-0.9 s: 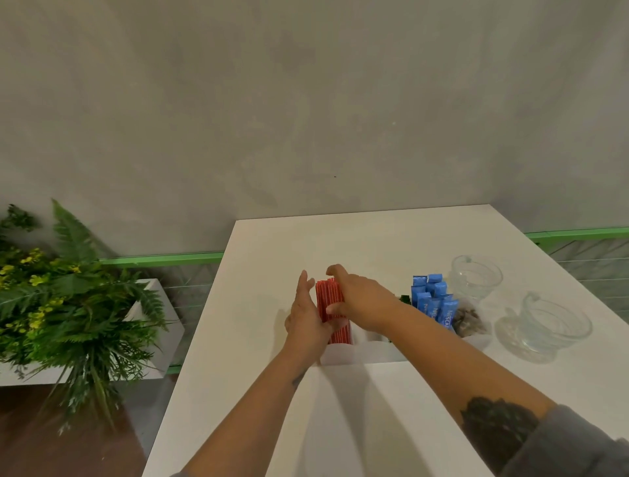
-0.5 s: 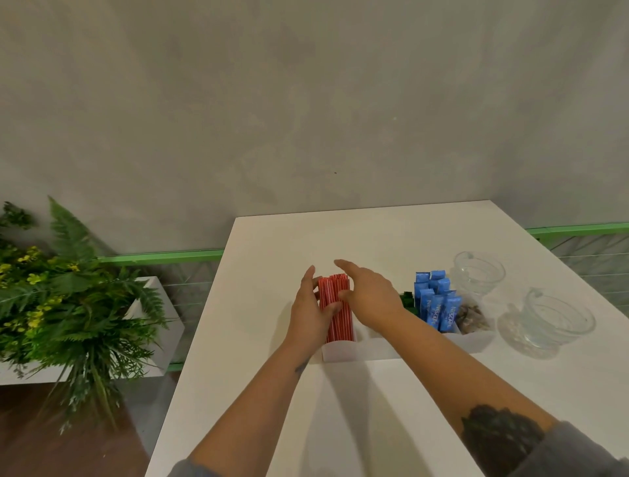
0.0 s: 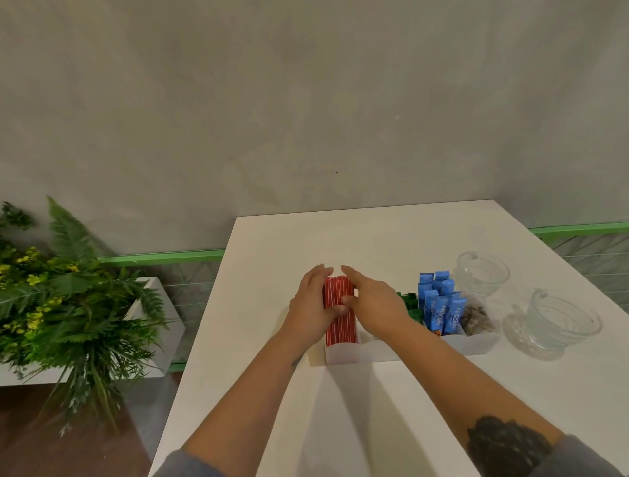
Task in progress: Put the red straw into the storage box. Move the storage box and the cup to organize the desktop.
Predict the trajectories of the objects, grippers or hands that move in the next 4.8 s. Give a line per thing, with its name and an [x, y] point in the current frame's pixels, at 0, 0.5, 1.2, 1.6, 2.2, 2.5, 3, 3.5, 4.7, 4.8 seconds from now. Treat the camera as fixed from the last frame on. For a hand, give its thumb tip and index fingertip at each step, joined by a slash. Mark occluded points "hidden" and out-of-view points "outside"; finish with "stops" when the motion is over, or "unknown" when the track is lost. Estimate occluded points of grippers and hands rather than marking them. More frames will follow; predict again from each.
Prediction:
bundle of red straws: [340, 311] [340, 312] [338, 310] [338, 310] [338, 310] [313, 298] [290, 303] stops
white plastic storage box: [398, 348] [398, 348] [398, 348] [398, 348] [409, 340] [380, 331] [356, 333] [354, 333] [349, 334] [349, 334]
left hand: [344, 302]/[331, 267] [337, 292]/[326, 262] [322, 341]/[304, 308] [339, 368]/[312, 334] [351, 382]/[321, 330] [317, 363]/[300, 318] [293, 366]/[275, 323] [295, 366]/[267, 325] [506, 318]/[450, 283] [504, 307]/[447, 277]
right hand: [345, 289]/[342, 261] [347, 286]/[338, 262] [417, 351]/[424, 322] [480, 378]/[517, 343] [469, 377]/[487, 317] [454, 369]/[460, 303] [427, 372]/[434, 310] [426, 372]/[434, 309] [548, 361]/[596, 319] [545, 357]/[590, 311]

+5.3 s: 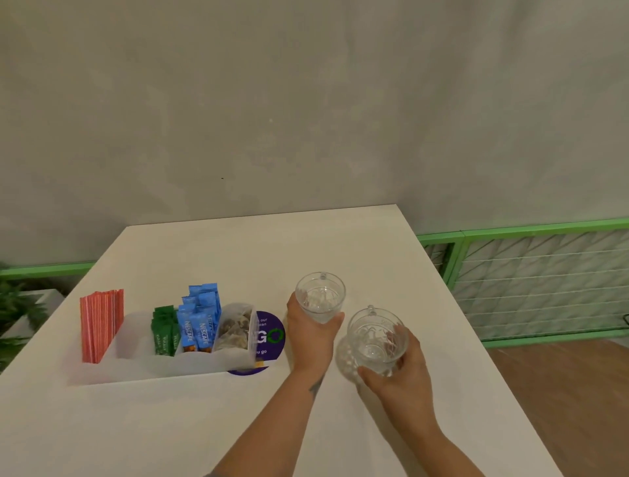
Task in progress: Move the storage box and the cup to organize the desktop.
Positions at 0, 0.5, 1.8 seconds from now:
clear glass cup: [320, 297] [299, 324] [292, 322]
clear glass cup: [376, 340] [364, 330] [348, 318]
left hand: [345, 312]/[305, 288] [325, 340]/[280, 313] [321, 341]/[274, 315]
right hand: [359, 374]/[380, 330] [342, 362]/[373, 323] [326, 353]/[356, 309]

